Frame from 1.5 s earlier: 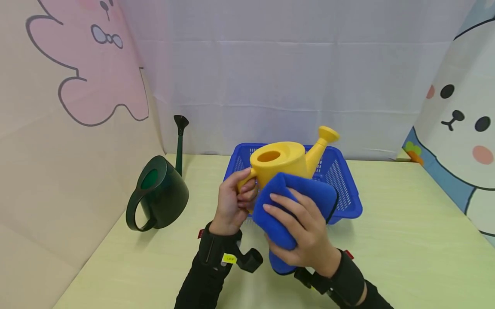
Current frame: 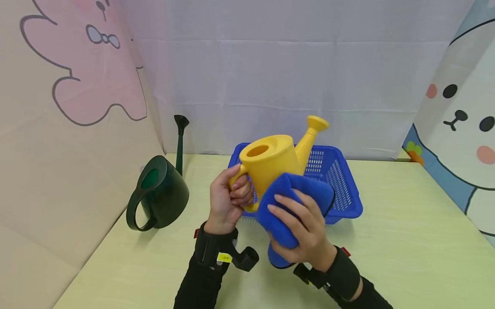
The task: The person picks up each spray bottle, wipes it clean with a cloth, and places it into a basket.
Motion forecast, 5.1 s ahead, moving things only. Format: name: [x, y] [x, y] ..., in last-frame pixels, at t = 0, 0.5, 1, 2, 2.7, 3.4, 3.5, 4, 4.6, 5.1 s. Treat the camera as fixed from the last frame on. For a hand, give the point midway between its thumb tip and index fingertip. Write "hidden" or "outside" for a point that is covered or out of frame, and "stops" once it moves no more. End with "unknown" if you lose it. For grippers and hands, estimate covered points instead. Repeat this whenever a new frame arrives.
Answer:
yellow watering can: [274, 167] [272, 175] [274, 168] [274, 174] [273, 170] [276, 174] [278, 175] [278, 172] [279, 170] [284, 178]
blue cloth: [293, 210] [309, 209] [293, 207] [310, 210] [288, 211] [302, 211] [310, 209] [302, 206] [301, 208] [316, 204]
left hand: [234, 177] [231, 177] [233, 175] [231, 177] [234, 176] [238, 176] [239, 177] [247, 176] stops
right hand: [273, 221] [314, 187] [272, 222] [323, 189] [259, 229] [306, 195] [315, 186] [292, 199] [286, 206] [321, 178]

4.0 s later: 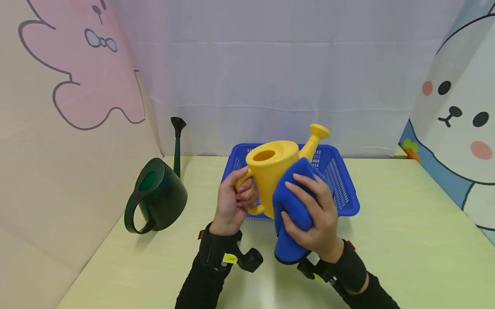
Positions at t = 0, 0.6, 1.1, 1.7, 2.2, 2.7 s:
yellow watering can: [272, 174] [273, 172] [278, 181] [285, 165] [282, 182] [279, 182]
blue cloth: [295, 209] [295, 210] [309, 205] [295, 207] [313, 209] [305, 206]
left hand: [242, 179] [245, 180] [245, 181] [254, 181] [249, 183] [253, 185]
right hand: [286, 202] [279, 208] [314, 180] [267, 214] [317, 183] [309, 186]

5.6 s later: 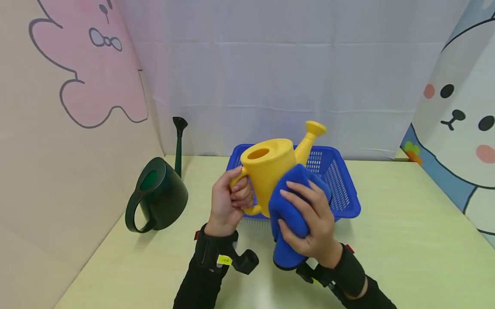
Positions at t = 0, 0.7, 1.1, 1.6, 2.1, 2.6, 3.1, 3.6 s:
blue cloth: [293, 212] [293, 215] [303, 210] [288, 211] [291, 213] [304, 214] [287, 213] [292, 217]
left hand: [236, 180] [233, 178] [231, 178] [230, 176] [226, 175] [223, 176] [225, 176] [228, 176]
right hand: [282, 209] [285, 209] [309, 187] [264, 222] [285, 214] [315, 193] [263, 229] [292, 204]

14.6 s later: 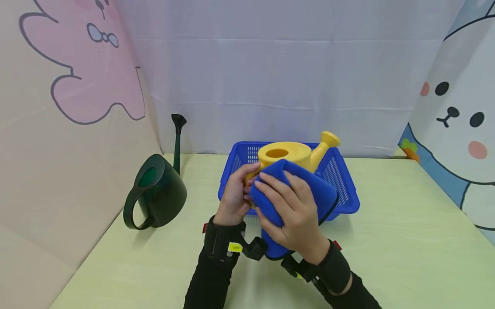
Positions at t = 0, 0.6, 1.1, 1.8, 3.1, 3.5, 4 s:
yellow watering can: [286, 156] [272, 169] [275, 169] [272, 166] [271, 155] [268, 166] [266, 157]
blue cloth: [290, 201] [295, 202] [300, 197] [294, 202] [289, 200] [305, 200] [289, 202]
left hand: [256, 170] [248, 170] [243, 168] [242, 167] [236, 166] [225, 167] [227, 166]
right hand: [261, 197] [295, 179] [300, 171] [291, 181] [267, 196] [309, 165] [276, 193]

